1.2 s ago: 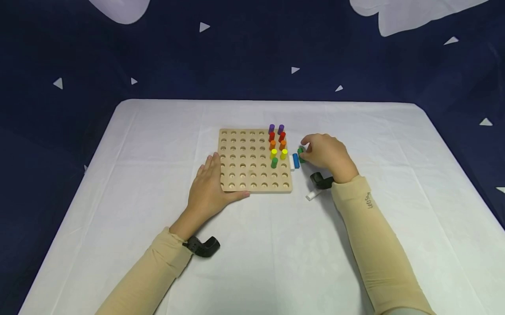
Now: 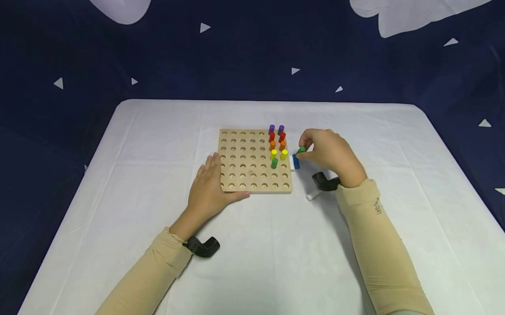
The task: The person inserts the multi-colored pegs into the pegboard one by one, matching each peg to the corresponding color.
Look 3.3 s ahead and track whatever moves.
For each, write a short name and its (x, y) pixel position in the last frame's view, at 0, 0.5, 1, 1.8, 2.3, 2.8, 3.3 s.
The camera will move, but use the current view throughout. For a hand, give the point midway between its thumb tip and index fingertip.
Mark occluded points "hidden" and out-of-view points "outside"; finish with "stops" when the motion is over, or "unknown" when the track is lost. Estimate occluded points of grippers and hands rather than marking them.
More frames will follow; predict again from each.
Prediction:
green peg: (301, 151) (287, 160) stops
blue peg: (296, 162) (296, 162) (296, 162) (296, 162) (296, 160) (304, 149) (305, 148)
right hand: (302, 154) (288, 163) (285, 168) (300, 154) (298, 159) (304, 151) (306, 153)

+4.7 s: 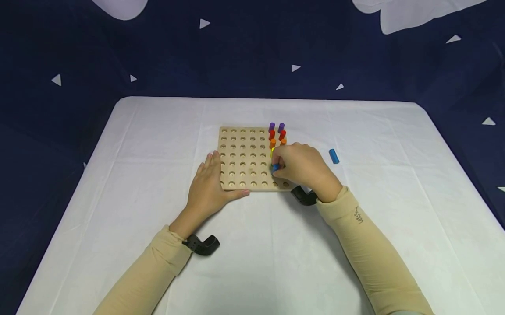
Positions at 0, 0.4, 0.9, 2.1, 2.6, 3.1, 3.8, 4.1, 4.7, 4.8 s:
blue peg: (334, 156) (334, 156) (334, 156) (329, 148) (311, 151) (296, 159) (289, 165) (287, 168) stops
right hand: (276, 173) (275, 175) (278, 168) (328, 150) (311, 156) (297, 164) (289, 170) (287, 175) stops

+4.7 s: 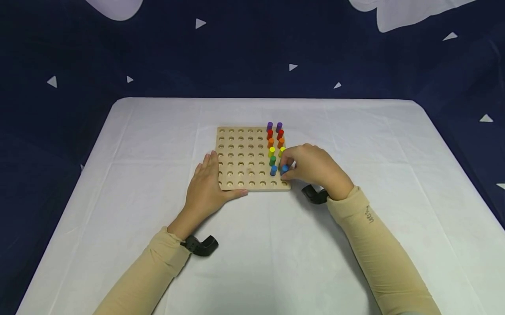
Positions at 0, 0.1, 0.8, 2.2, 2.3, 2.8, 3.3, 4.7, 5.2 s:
white peg: hidden hidden (291, 160) (298, 149) (293, 152) (278, 166) (275, 179) stops
right hand: (283, 176) (284, 174) (292, 158) (298, 154) (293, 157) (278, 171) (276, 184) (283, 171) (315, 188)

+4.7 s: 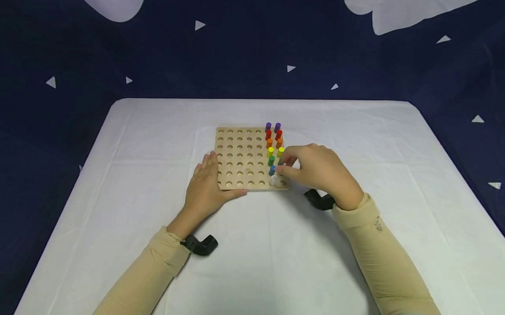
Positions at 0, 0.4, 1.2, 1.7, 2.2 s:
white peg: (309, 192) (309, 192) (309, 173) (288, 173) hidden
right hand: (282, 171) (313, 187) (310, 177) (288, 179) unknown

